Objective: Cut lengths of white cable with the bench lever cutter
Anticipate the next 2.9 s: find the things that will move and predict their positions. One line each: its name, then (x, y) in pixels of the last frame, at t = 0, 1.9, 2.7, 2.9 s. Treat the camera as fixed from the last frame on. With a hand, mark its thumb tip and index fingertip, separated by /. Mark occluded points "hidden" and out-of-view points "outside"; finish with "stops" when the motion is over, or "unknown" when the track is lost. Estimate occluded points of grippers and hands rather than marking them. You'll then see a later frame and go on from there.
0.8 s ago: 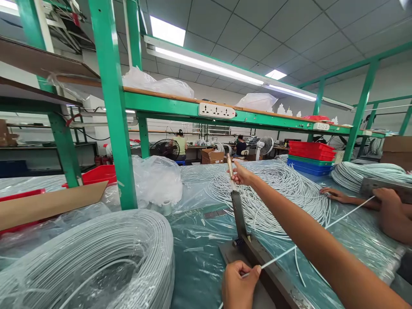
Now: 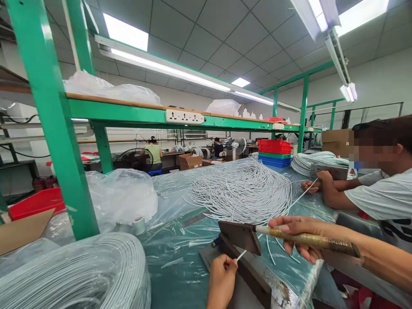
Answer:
bench cutter lever with wooden handle: (270, 232) (280, 262) (225, 183) (209, 193)
white cable: (238, 258) (241, 256) (221, 254) (223, 260)
left hand: (233, 259)/(235, 269) (242, 251)/(235, 265) (222, 252)/(228, 267) (223, 258)/(233, 275)
right hand: (277, 225)/(270, 226) outside/(289, 282) (233, 158)/(221, 170) (203, 168)/(200, 175)

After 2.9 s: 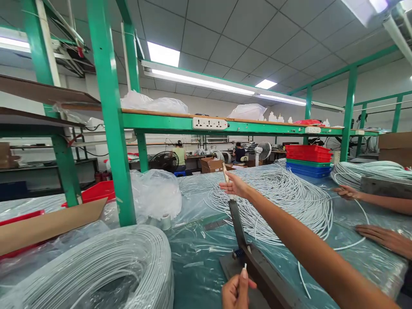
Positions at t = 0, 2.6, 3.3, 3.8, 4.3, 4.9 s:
white cable: (245, 270) (203, 278) hidden hidden (263, 279) (260, 285)
left hand: (245, 268)/(255, 290) (185, 257)/(193, 270) unknown

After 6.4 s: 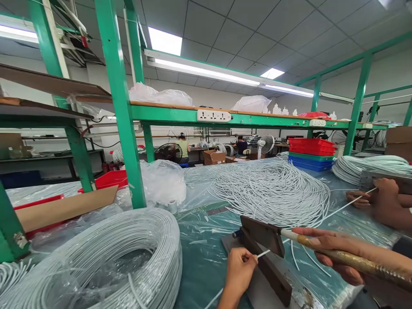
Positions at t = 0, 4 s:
bench cutter lever with wooden handle: (296, 238) (232, 193)
white cable: (257, 257) (251, 242)
left hand: (255, 257)/(258, 265) (231, 252)/(237, 248)
right hand: (307, 235)/(294, 230) (323, 200)/(329, 213)

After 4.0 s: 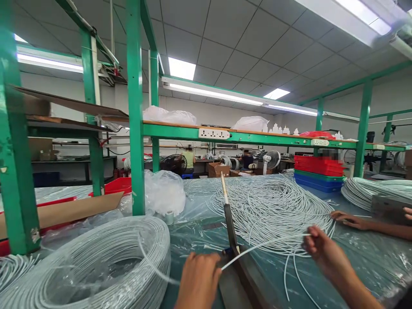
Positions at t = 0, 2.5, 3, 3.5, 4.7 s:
bench cutter lever with wooden handle: (227, 206) (227, 206) (227, 206) (229, 206) (282, 268)
white cable: (235, 259) (242, 286) (247, 282) (250, 281) (248, 275)
left hand: (214, 266)/(221, 263) (246, 290)/(243, 285) (244, 279)/(243, 294) (245, 281)/(242, 294) (246, 273)/(238, 281)
right hand: (308, 223)/(316, 237) (201, 297)/(216, 294) (228, 195)/(227, 195) (228, 175)/(222, 186) (302, 283)/(289, 268)

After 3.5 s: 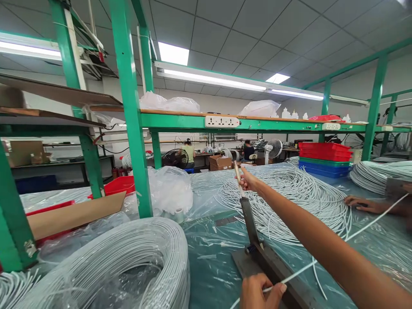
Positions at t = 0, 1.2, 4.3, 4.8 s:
bench cutter lever with wooden handle: (244, 199) (325, 268) (242, 202) (243, 202)
white cable: (282, 282) (279, 275) hidden (233, 231)
left hand: (278, 283)/(274, 296) (276, 274)/(269, 283) unknown
right hand: (241, 166)/(235, 178) (366, 291)/(333, 268) (230, 179)/(232, 182) outside/(251, 307)

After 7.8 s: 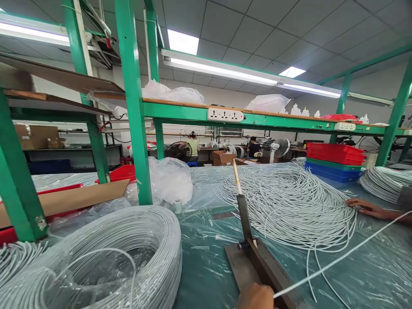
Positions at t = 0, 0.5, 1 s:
white cable: (277, 294) (277, 280) (268, 278)
left hand: outside/(271, 300) (271, 278)/(271, 293) (266, 275)/(267, 290)

